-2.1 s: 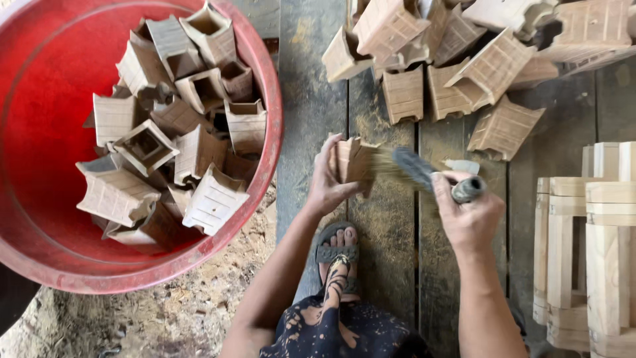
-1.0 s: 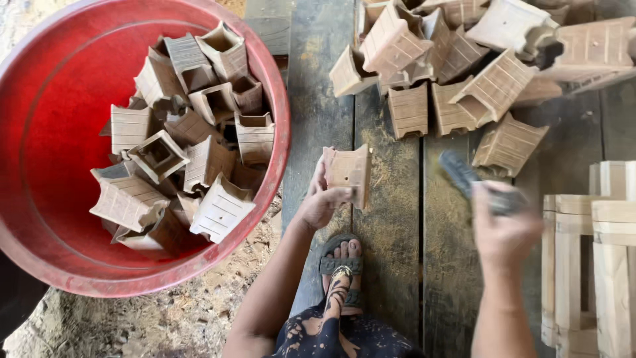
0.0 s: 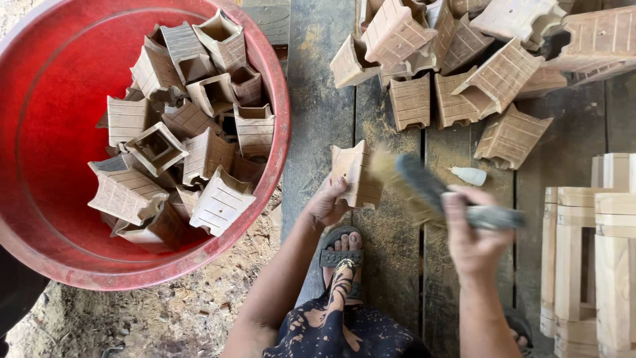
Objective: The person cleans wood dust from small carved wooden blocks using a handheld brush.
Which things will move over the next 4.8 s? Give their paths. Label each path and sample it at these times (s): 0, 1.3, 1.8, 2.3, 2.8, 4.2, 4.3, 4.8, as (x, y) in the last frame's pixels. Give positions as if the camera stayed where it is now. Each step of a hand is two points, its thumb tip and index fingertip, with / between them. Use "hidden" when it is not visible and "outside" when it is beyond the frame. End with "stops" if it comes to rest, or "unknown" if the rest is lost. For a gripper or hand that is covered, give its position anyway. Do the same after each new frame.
hand brush with dark handle: (432, 191) (456, 177) (437, 185) (462, 182) (424, 182) (411, 192) (427, 190) (436, 179)
carved hollow wooden block: (357, 176) (348, 169) (340, 166) (352, 173) (339, 173) (348, 172) (351, 173) (342, 171)
left hand: (347, 175)/(354, 162) (326, 161)/(348, 149) (317, 157)/(346, 147) (331, 164)/(351, 153) (322, 159)/(348, 152) (328, 167)/(350, 162) (341, 177)/(347, 157) (330, 181)/(351, 160)
right hand: (445, 196)/(449, 192) (457, 184)/(458, 186) (450, 192)/(452, 192) (472, 192)/(477, 185) (436, 186)/(441, 188) (424, 198)/(428, 197) (438, 201)/(444, 196) (452, 183)/(454, 182)

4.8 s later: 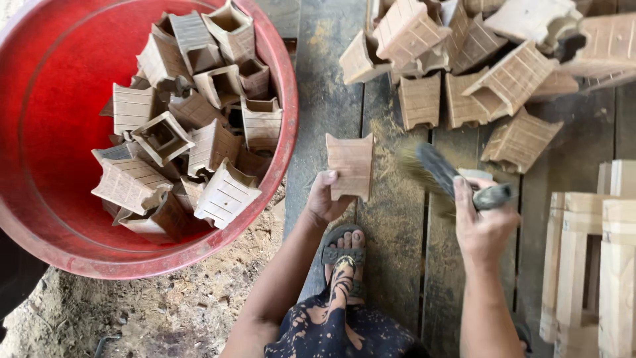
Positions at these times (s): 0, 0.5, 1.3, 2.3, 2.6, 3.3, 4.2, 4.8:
hand brush with dark handle: (445, 176) (444, 184) (476, 173) (420, 186) (442, 178) (428, 180) (436, 170) (428, 180)
carved hollow wooden block: (349, 166) (342, 172) (355, 165) (364, 172) (350, 168) (343, 169) (340, 165) (328, 150)
left hand: (337, 176)/(358, 155) (327, 160)/(345, 152) (334, 159)/(355, 151) (340, 153)/(358, 145) (330, 160)/(354, 157) (320, 160)/(344, 150) (318, 158)/(347, 148) (324, 154)/(340, 137)
right hand: (462, 181)/(463, 180) (449, 182)/(454, 184) (490, 189)/(497, 180) (433, 193)/(435, 187) (464, 195)/(469, 184) (465, 187)/(465, 177) (450, 174)/(452, 172) (452, 190)/(458, 186)

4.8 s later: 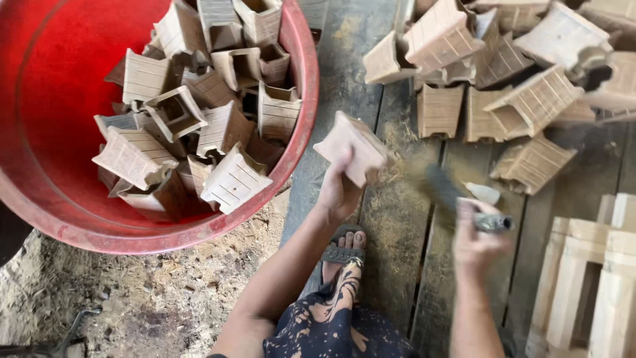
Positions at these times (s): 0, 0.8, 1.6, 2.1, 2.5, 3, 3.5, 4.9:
hand brush with dark handle: (445, 191) (427, 193) (467, 170) (486, 185) (500, 213) (491, 220) (428, 126) (465, 177)
carved hollow wooden block: (352, 148) (395, 164) (393, 187) (378, 160) (315, 106) (78, 54) (96, 87) (96, 87)
carved hollow wooden block: (439, 111) (439, 111) (439, 111) (439, 111) (439, 111) (439, 111) (439, 111) (375, 158)
left hand: (348, 152)/(363, 137) (392, 186)/(365, 142) (373, 219)/(374, 167) (359, 199)/(344, 152) (257, 108)/(289, 106) (46, 63)/(66, 54) (271, 106)/(271, 97) (332, 153)/(360, 144)
right hand: (469, 204)/(473, 201) (508, 202)/(521, 198) (502, 178)/(500, 182) (499, 205)/(495, 199) (516, 203)/(519, 211) (514, 216)/(514, 223) (448, 124)/(431, 123) (480, 187)/(485, 179)

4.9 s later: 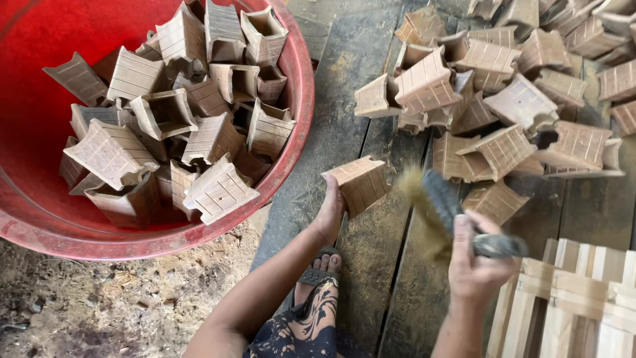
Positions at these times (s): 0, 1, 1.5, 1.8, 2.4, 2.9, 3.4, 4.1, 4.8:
hand brush with dark handle: (445, 211) (434, 232) (446, 212) (449, 223) (449, 217) (423, 224) (464, 231) (459, 227) (450, 237)
carved hollow wooden block: (358, 185) (361, 170) (368, 187) (362, 182) (374, 200) (380, 202) (368, 207) (350, 210) (346, 206)
left hand: (326, 176)/(348, 170) (330, 156)/(358, 161) (350, 175)/(365, 178) (341, 172)/(348, 171) (368, 227)/(374, 216) (378, 211)/(358, 165) (375, 219)/(356, 168) (351, 208)/(354, 168) (335, 183)/(361, 185)
right hand: (458, 221)/(462, 214) (433, 238)/(443, 244) (448, 228)/(453, 223) (451, 235)/(454, 222) (469, 225)/(465, 224) (420, 229)/(423, 221) (473, 249)/(474, 239) (474, 237)/(475, 234) (466, 239)/(466, 245)

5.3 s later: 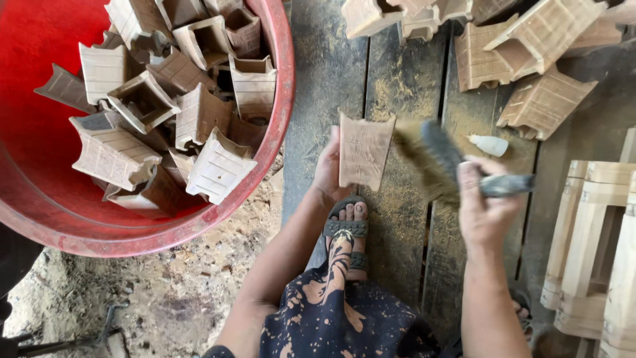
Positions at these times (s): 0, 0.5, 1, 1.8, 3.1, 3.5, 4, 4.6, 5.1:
hand brush with dark handle: (445, 164) (452, 163) (471, 161) (464, 160) (438, 162) (466, 158) (481, 160) (523, 134) (437, 158)
carved hollow wooden block: (365, 150) (361, 149) (373, 152) (366, 145) (368, 148) (355, 139) (349, 128) (381, 138) (370, 138)
left hand: (342, 133)/(369, 129) (338, 137)/(367, 137) (343, 133)/(367, 136) (339, 133)/(372, 132) (339, 131)/(369, 135) (319, 124)/(363, 123) (317, 127)/(354, 120) (388, 167)/(357, 115) (372, 158)/(347, 118)
right hand: (469, 168)/(469, 162) (471, 168)/(469, 165) (498, 166)/(499, 163) (486, 166)/(486, 162) (468, 164)/(471, 155) (483, 155)/(489, 164) (490, 170)/(494, 169) (540, 155)/(539, 159) (498, 157)/(506, 155)

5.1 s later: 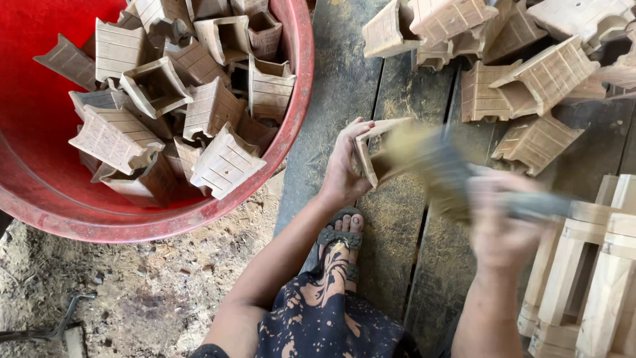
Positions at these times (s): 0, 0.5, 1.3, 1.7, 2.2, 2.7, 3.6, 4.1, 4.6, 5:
hand brush with dark handle: (452, 177) (566, 170) (498, 168) (452, 176) (432, 185) (430, 180) (441, 183) (435, 184) (429, 194) (439, 191)
carved hollow wooden block: (386, 151) (384, 153) (366, 141) (376, 160) (364, 154) (346, 132) (352, 115) (302, 91) (182, 58) (86, 31)
left hand: (384, 170)/(367, 129) (387, 180)/(370, 130) (345, 143)/(372, 133) (354, 141)/(375, 140) (339, 143)/(367, 140) (331, 130)/(350, 124) (335, 133)/(329, 114) (288, 115)/(281, 87) (162, 70)/(158, 90) (86, 51)/(79, 64)
right hand: (511, 182)/(518, 181) (601, 197)/(588, 207) (509, 192)/(504, 190) (477, 185)/(475, 184) (483, 198)/(486, 196) (450, 191)/(453, 185) (461, 187)/(465, 185) (454, 186)/(460, 185) (434, 180)/(438, 182) (461, 190)/(461, 193)

